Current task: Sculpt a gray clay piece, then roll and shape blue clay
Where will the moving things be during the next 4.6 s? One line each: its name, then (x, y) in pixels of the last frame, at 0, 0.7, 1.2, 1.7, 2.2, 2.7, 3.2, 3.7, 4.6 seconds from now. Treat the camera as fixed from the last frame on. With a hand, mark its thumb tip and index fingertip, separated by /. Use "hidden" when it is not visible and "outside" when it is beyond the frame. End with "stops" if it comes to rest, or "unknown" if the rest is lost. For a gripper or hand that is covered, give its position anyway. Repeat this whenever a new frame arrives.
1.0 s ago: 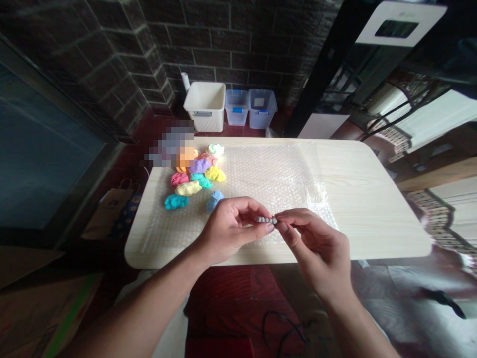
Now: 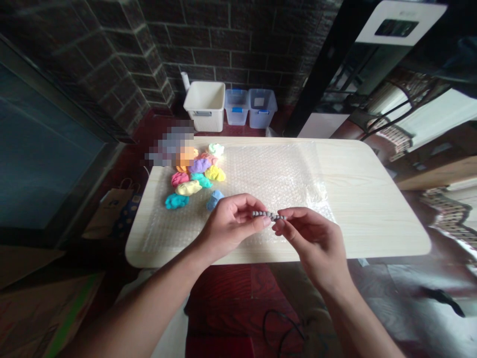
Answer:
gray clay lump: hidden (226, 220) (239, 219) (249, 220) (253, 228) (250, 230) (249, 238) (250, 236) (252, 234)
left hand: (274, 221)/(265, 213) (237, 218)/(241, 210) (237, 222)/(244, 219) (256, 224)/(262, 219) (263, 229)/(267, 233) (263, 237)/(265, 236) (257, 244)/(262, 243) (257, 242)/(264, 243) (257, 238)/(262, 234)
right hand: (277, 223)/(279, 217) (279, 216)/(282, 215) (270, 218)/(274, 217) (271, 214)/(270, 212) (269, 235)/(261, 226) (266, 238)/(263, 238) (258, 244)/(262, 246) (259, 236)/(265, 243) (260, 231)/(261, 240)

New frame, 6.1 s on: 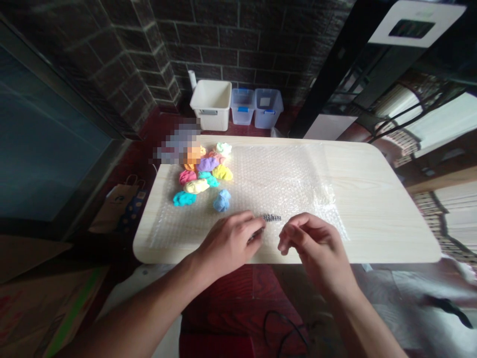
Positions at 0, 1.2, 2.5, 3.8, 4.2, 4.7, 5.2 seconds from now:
gray beaded clay strip: (271, 217) (275, 221) (233, 201) (274, 214) (275, 220) (275, 219) (272, 217)
gray clay lump: (255, 234) hidden (228, 216) stops
left hand: (258, 233)/(263, 235) (269, 221)/(267, 222) (240, 201)/(238, 200) (278, 220)/(274, 213) (281, 227)/(277, 217) (282, 226)/(278, 217) (286, 232)/(278, 216)
right hand: (285, 226)/(287, 233) (305, 208)/(303, 210) (277, 205)/(278, 217) (289, 222)/(291, 217) (285, 227)/(287, 221) (289, 227)/(283, 224) (285, 225)/(284, 220)

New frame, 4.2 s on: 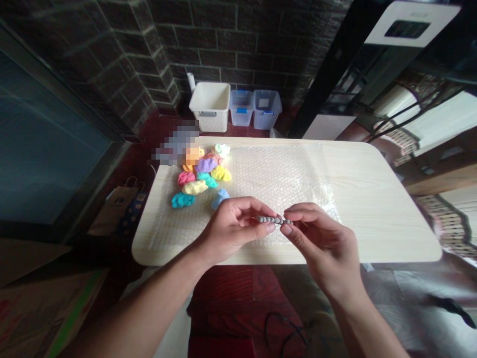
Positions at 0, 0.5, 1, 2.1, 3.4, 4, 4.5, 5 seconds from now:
gray beaded clay strip: (274, 220) (273, 219) (271, 217) (275, 218) (281, 213) (268, 220) (273, 221) (273, 221)
gray clay lump: (227, 217) (227, 217) (227, 217) (227, 217) (227, 217) (242, 215) (253, 211) (264, 223)
left hand: (280, 227)/(276, 217) (280, 226)/(277, 217) (284, 232)/(277, 216) (280, 220)/(279, 221) (252, 206)/(255, 205) (241, 219)/(246, 219) (257, 217)/(263, 203) (267, 229)/(273, 222)
right hand: (284, 228)/(286, 221) (287, 227)/(282, 224) (284, 226)/(282, 220) (280, 233)/(281, 222) (285, 223)/(289, 215) (277, 224)/(280, 222) (289, 212)/(285, 207) (276, 229)/(272, 219)

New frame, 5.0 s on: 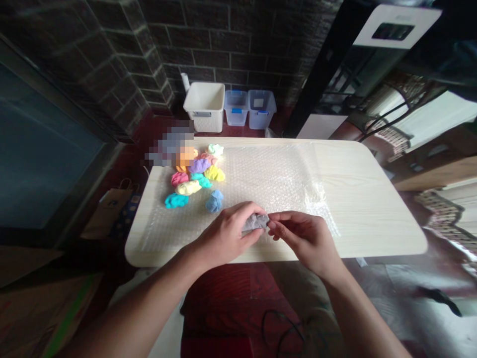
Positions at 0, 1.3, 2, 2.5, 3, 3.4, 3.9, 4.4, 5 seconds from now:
gray beaded clay strip: (265, 219) (265, 219) (265, 219) (265, 219) (265, 219) (265, 219) (265, 219) (262, 214) (250, 208)
gray clay lump: (256, 222) (256, 222) (252, 223) (253, 222) (252, 219) (243, 218) hidden hidden hidden
left hand: (259, 228)/(265, 220) (269, 223)/(266, 237) (266, 227)/(265, 228) (260, 230)/(267, 224) (257, 224)/(262, 218) (241, 220)/(247, 217) (261, 221)/(260, 218) (259, 215)/(261, 216) (254, 211)/(258, 212)
right hand: (268, 227)/(264, 218) (269, 232)/(269, 224) (262, 228)/(267, 231) (264, 227)/(267, 231) (274, 223)/(279, 230) (289, 203)/(286, 221) (289, 202)/(284, 203) (292, 208)/(293, 212) (285, 210)/(286, 211)

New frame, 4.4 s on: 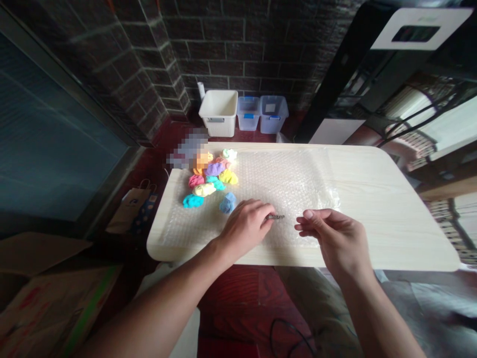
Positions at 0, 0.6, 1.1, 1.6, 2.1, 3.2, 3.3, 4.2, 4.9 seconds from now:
gray beaded clay strip: (274, 217) (264, 211) (271, 208) (269, 209) (269, 206) stops
left hand: (271, 219)/(273, 220) (266, 214)/(270, 215) (271, 205)/(270, 205) (272, 209)/(269, 203) (270, 207)/(268, 201) (271, 205)/(269, 198) (271, 205)/(268, 195) (272, 202)/(266, 201) (272, 204)/(270, 199)
right hand: (304, 212)/(306, 217) (297, 214)/(298, 216) (310, 204)/(307, 227) (303, 209)/(292, 210) (312, 222)/(307, 216) (304, 223)/(305, 220) (305, 220)/(300, 213) (318, 216)/(314, 230) (307, 226)/(298, 224)

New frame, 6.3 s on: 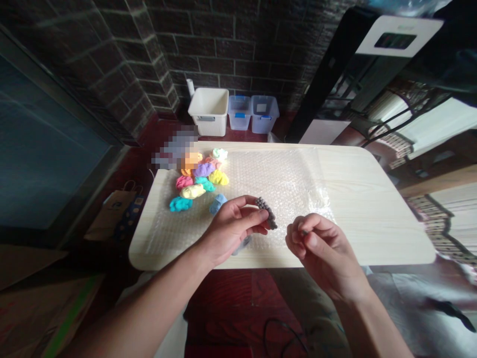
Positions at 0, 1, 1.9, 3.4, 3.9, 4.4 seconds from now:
gray beaded clay strip: (267, 212) (270, 216) (269, 215) (273, 222) (263, 213) (257, 209)
left hand: (273, 212)/(265, 209) (278, 223)/(271, 215) (277, 220)/(268, 215) (282, 229)/(274, 218) (277, 223)/(267, 213) (267, 216)/(268, 204)
right hand: (302, 235)/(300, 233) (281, 227)/(278, 225) (282, 224)/(279, 224) (284, 234)/(280, 235) (278, 224)/(277, 224) (269, 224)/(274, 211)

